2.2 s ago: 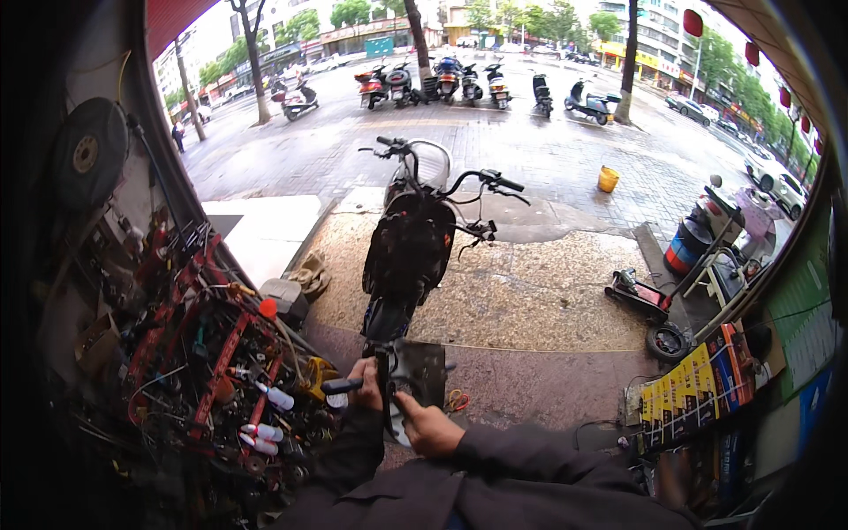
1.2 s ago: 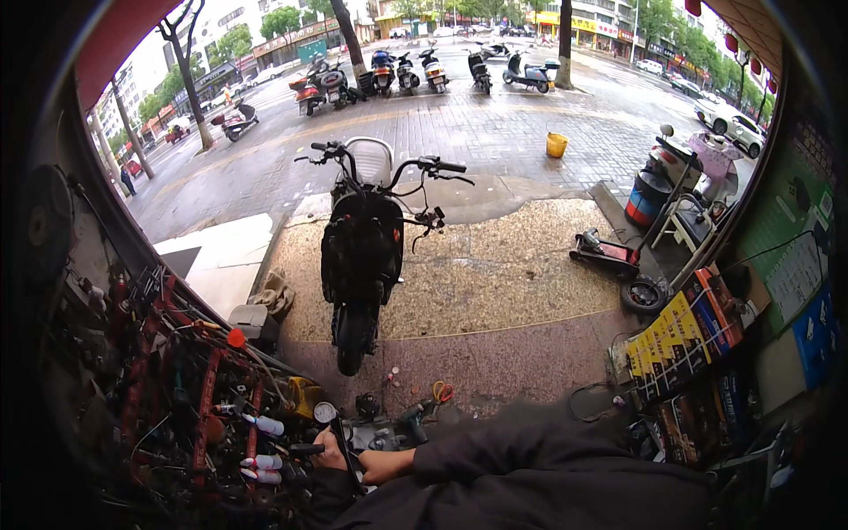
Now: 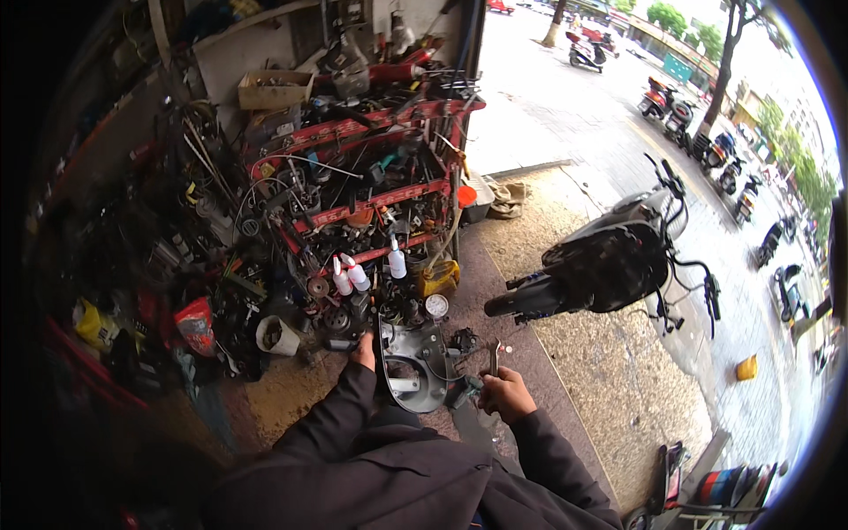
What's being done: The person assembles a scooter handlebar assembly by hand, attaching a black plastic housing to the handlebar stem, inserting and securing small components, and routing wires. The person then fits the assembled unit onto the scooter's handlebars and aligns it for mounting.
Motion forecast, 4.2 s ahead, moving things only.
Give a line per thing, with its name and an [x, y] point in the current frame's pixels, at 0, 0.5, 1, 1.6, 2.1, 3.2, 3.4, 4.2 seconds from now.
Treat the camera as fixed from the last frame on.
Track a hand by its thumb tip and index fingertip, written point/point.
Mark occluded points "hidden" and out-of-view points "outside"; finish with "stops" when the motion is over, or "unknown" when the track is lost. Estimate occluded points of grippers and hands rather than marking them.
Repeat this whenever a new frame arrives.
black-grey plastic housing with turn signals: [412, 367] [372, 292] [385, 272] [406, 300] [402, 309] [378, 320] [376, 315] [398, 295]
silver metal wrench: [494, 363] [416, 281] [419, 268] [437, 305] [439, 317] [418, 321] [409, 299] [392, 312]
left hand: [363, 328]/[377, 342] [323, 267]/[342, 273] [344, 249]/[355, 247] [369, 268]/[377, 273] [389, 274]/[393, 277] [359, 295]/[365, 285] [349, 279]/[364, 285] [371, 273]/[378, 275]
right hand: [484, 376]/[480, 375] [417, 299]/[420, 303] [430, 277]/[431, 283] [443, 313]/[449, 318] [449, 319]/[458, 327] [429, 325]/[438, 329] [419, 306]/[425, 306] [390, 320]/[391, 321]

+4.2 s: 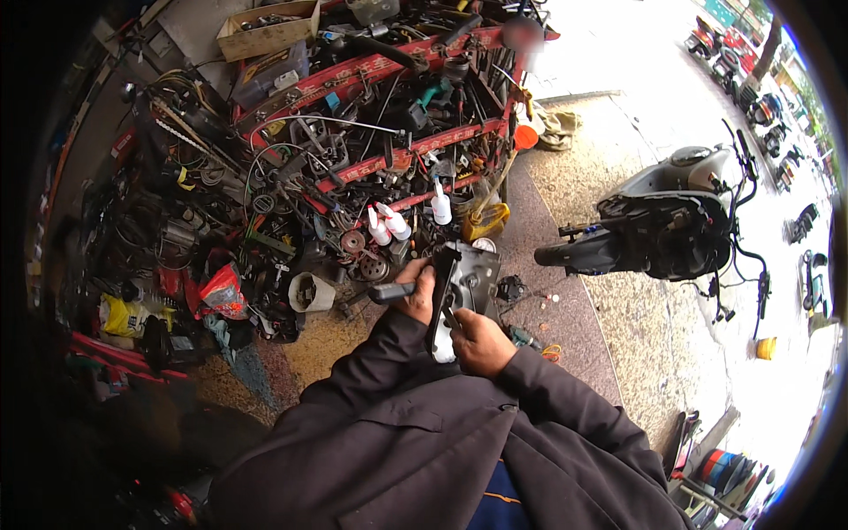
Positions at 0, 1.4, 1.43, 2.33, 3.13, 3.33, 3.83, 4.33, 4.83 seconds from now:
black-grey plastic housing with turn signals: [461, 294] [417, 291] [415, 289] [361, 323] [555, 317] [612, 350] [673, 408] [707, 414] [737, 379]
left hand: [426, 269]/[433, 265] [395, 271]/[393, 266] [392, 268]/[390, 264] [321, 313]/[336, 318] [525, 259]/[539, 279] [596, 313]/[599, 311] [666, 396]/[673, 368] [700, 403]/[705, 387] [738, 375]/[731, 352]
right hand: [454, 331]/[454, 329] [414, 330]/[415, 329] [412, 327]/[412, 327] [389, 227]/[385, 225] [580, 336]/[578, 330] [631, 373]/[629, 368] [678, 435]/[678, 427] [689, 460]/[685, 454] [726, 406]/[729, 398]

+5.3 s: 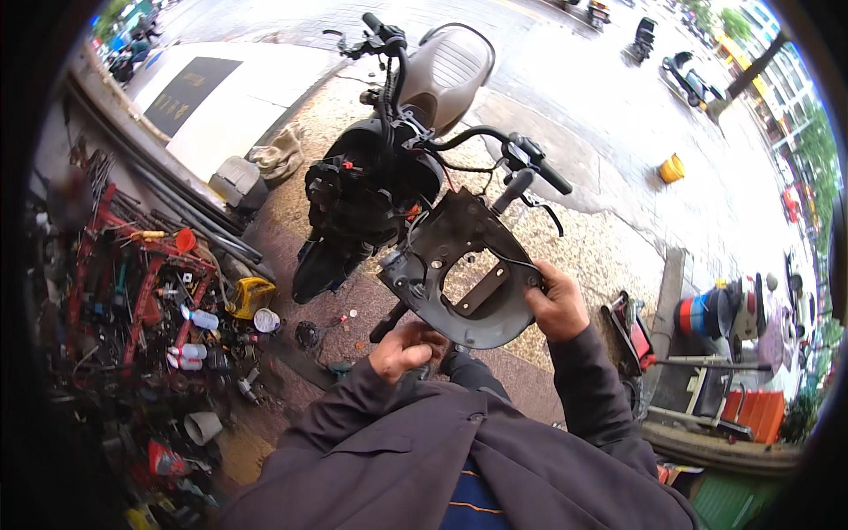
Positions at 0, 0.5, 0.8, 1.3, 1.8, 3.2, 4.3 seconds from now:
black-grey plastic housing with turn signals: [464, 270] [487, 223] [493, 207] [421, 163] [405, 145] [402, 149] [409, 142]
left hand: [424, 351]/[440, 329] [402, 255]/[382, 235] [425, 237]/[421, 211] [398, 203]/[397, 192] [387, 180]/[386, 173] [388, 186]/[391, 189] [401, 189]/[392, 178]
right hand: [527, 290]/[521, 271] [541, 198]/[528, 180] [540, 164]/[525, 148] [476, 114]/[471, 80] [449, 104]/[439, 95] [436, 102]/[428, 91] [451, 105]/[444, 98]

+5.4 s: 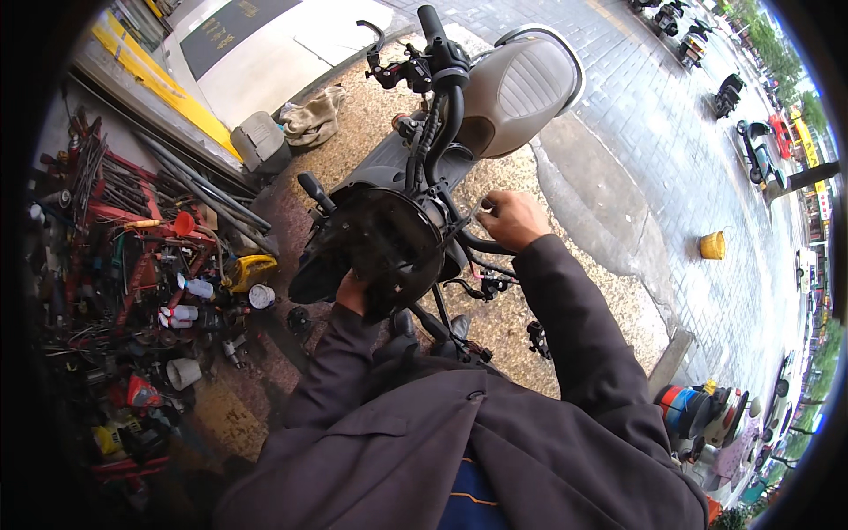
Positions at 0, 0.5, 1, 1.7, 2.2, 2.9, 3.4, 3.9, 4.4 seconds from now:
black-grey plastic housing with turn signals: [384, 248] [394, 243] [394, 239] [395, 236] [432, 226] [440, 213] stops
left hand: [375, 272]/[382, 261] [368, 278]/[371, 264] [367, 276]/[370, 261] [366, 270]/[373, 259] [400, 254]/[402, 247] [407, 241]/[410, 238] stops
right hand: [483, 214]/[492, 209] [469, 219]/[475, 214] [471, 219]/[471, 213] [485, 211]/[488, 208] [527, 199]/[530, 194] [521, 223]/[519, 214] [492, 216]/[486, 209] [490, 230]/[482, 220] [483, 228]/[476, 221]

